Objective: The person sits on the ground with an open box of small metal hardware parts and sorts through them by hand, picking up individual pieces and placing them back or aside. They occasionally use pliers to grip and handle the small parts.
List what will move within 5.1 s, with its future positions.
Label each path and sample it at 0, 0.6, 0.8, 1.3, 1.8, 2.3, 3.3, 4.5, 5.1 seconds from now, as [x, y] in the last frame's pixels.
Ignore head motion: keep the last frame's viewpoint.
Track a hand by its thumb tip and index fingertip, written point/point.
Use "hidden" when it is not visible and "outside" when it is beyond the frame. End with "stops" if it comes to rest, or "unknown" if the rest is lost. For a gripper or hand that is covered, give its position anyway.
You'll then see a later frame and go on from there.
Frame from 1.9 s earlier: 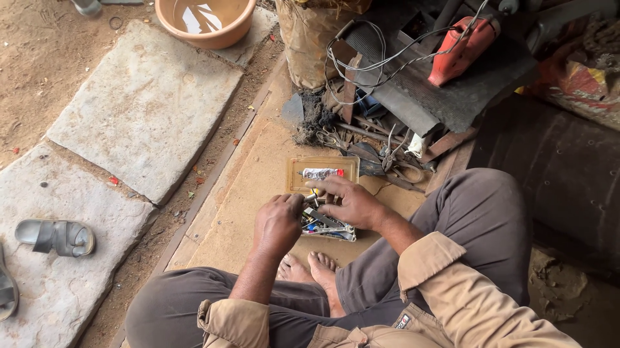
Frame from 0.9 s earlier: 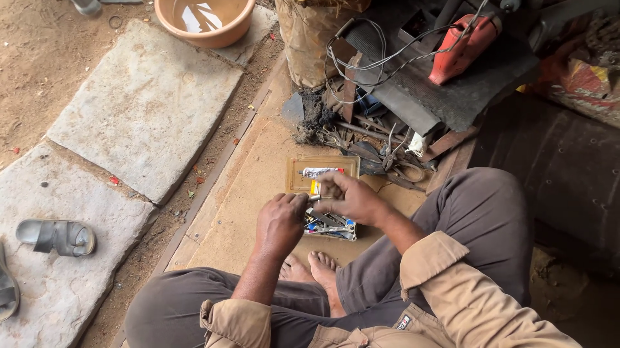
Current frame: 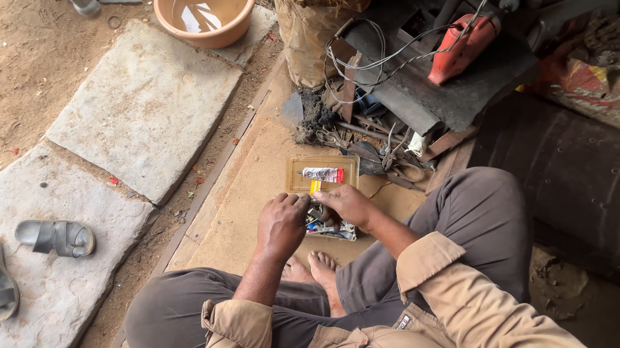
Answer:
small T-handle metal tool: [316, 200] [317, 200] [320, 203] [310, 208] [317, 197] [297, 191] [255, 177] [256, 181] [271, 191]
left hand: [303, 210]/[306, 199] [307, 211]/[309, 201] [304, 216]/[310, 202] [293, 218]/[298, 209] [300, 214]/[303, 206] [301, 212]/[301, 207] [241, 181]/[258, 189] [265, 201]/[272, 200] [266, 204]/[265, 206]
right hand: [318, 200]/[323, 208] [316, 198]/[325, 214] [319, 192]/[319, 209] [315, 224]/[309, 203] [324, 209]/[320, 192] [325, 184]/[319, 193] [382, 162]/[385, 149] [340, 197]/[322, 205] [334, 197]/[329, 197]

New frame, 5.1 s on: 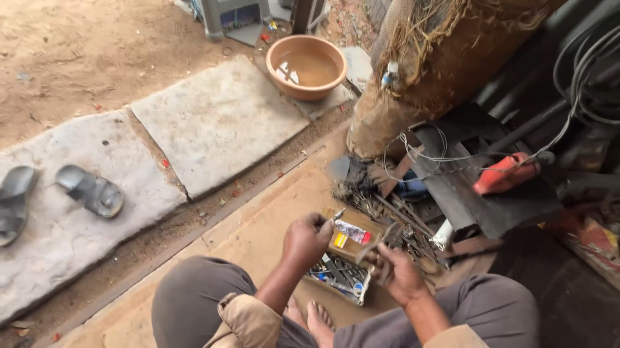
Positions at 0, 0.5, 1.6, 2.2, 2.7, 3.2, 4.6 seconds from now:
dark metal pliers: [378, 246] [368, 242] [352, 239] [352, 238] [351, 236] [351, 233] [354, 245]
small T-handle metal tool: [338, 216] [337, 215] [351, 217] [352, 218] [351, 217] [352, 215] [378, 233]
small metal valve stem: [331, 222] [331, 222] [343, 224] [343, 223] [343, 223] [341, 220] [357, 228]
left hand: [331, 223]/[326, 226] [331, 223]/[323, 226] [341, 228]/[336, 228] [343, 227]/[338, 228] [342, 227]/[337, 227] [371, 252]/[357, 250] [355, 261]/[349, 262]
right hand: [383, 244]/[377, 243] [365, 255]/[362, 252] [353, 256]/[342, 249] [353, 256]/[341, 253] [352, 256]/[342, 258] [356, 256]/[352, 252] [370, 248]/[380, 231]

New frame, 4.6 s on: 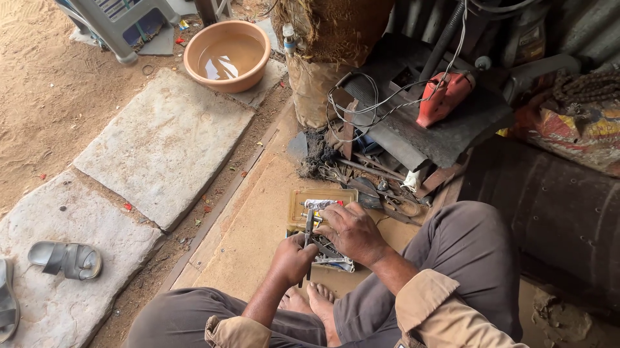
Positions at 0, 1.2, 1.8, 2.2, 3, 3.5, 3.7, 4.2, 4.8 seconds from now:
left hand: [314, 248]/[311, 250] [316, 247]/[311, 246] [318, 259]/[321, 253] [317, 258]/[322, 252] [321, 253]/[315, 251] [321, 254]/[314, 251] [322, 253]/[314, 252] [316, 249]/[310, 245] [322, 257]/[313, 257]
right hand: [316, 233]/[322, 213] [322, 217]/[321, 222] [323, 218]/[324, 223] [322, 221]/[323, 223] [325, 215]/[329, 226] [328, 212]/[322, 230] [330, 212]/[325, 230] [327, 219]/[327, 207] [319, 231]/[323, 211]

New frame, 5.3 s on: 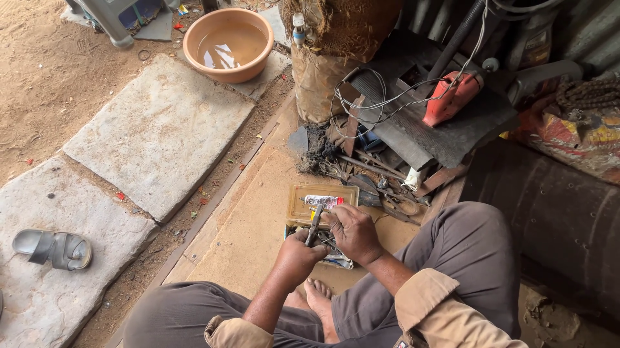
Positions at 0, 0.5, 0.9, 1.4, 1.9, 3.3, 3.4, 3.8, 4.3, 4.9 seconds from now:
right hand: [325, 215]/[332, 215] [326, 213]/[323, 221] [326, 221]/[335, 218] [328, 219]/[330, 207] [338, 208]/[324, 234] [333, 216]/[332, 209] [339, 212]/[337, 213] [326, 217]/[324, 207] [339, 202]/[328, 233] [341, 204]/[331, 223]

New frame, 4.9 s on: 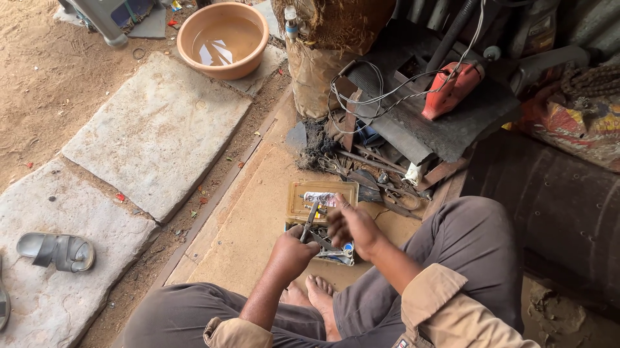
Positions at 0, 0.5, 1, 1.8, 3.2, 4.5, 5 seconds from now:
small T-handle metal tool: [325, 209] [325, 210] [325, 209] [326, 211] [325, 209] [324, 207] [341, 205]
right hand: [339, 200]/[329, 220] [336, 201]/[330, 216] [325, 214]/[324, 211] [333, 203]/[324, 227] [324, 217]/[325, 210] [326, 215]/[325, 209] [341, 203]/[336, 200]

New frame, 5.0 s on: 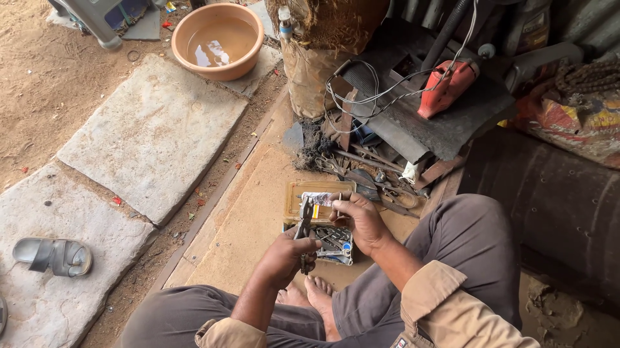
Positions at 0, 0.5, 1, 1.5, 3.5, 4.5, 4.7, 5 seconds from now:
dark metal pliers: [304, 224] [296, 217] [291, 213] [297, 215] hidden [200, 216] [191, 215] [189, 215]
small metal valve stem: [307, 204] [293, 195] [281, 194] [292, 199] hidden [189, 200] [180, 200] [178, 200]
left hand: [318, 242]/[317, 238] [301, 219]/[306, 227] [292, 214]/[307, 225] [302, 219]/[321, 217] [283, 285]/[279, 254] [221, 220]/[227, 219] [213, 219]/[219, 217] [210, 217]/[218, 216]
right hand: [338, 203]/[333, 201] [314, 240]/[308, 242] [313, 213]/[297, 228] [304, 214]/[296, 225] [336, 202]/[334, 206] [328, 242]/[328, 239] [325, 236]/[325, 231] [315, 236]/[314, 232]

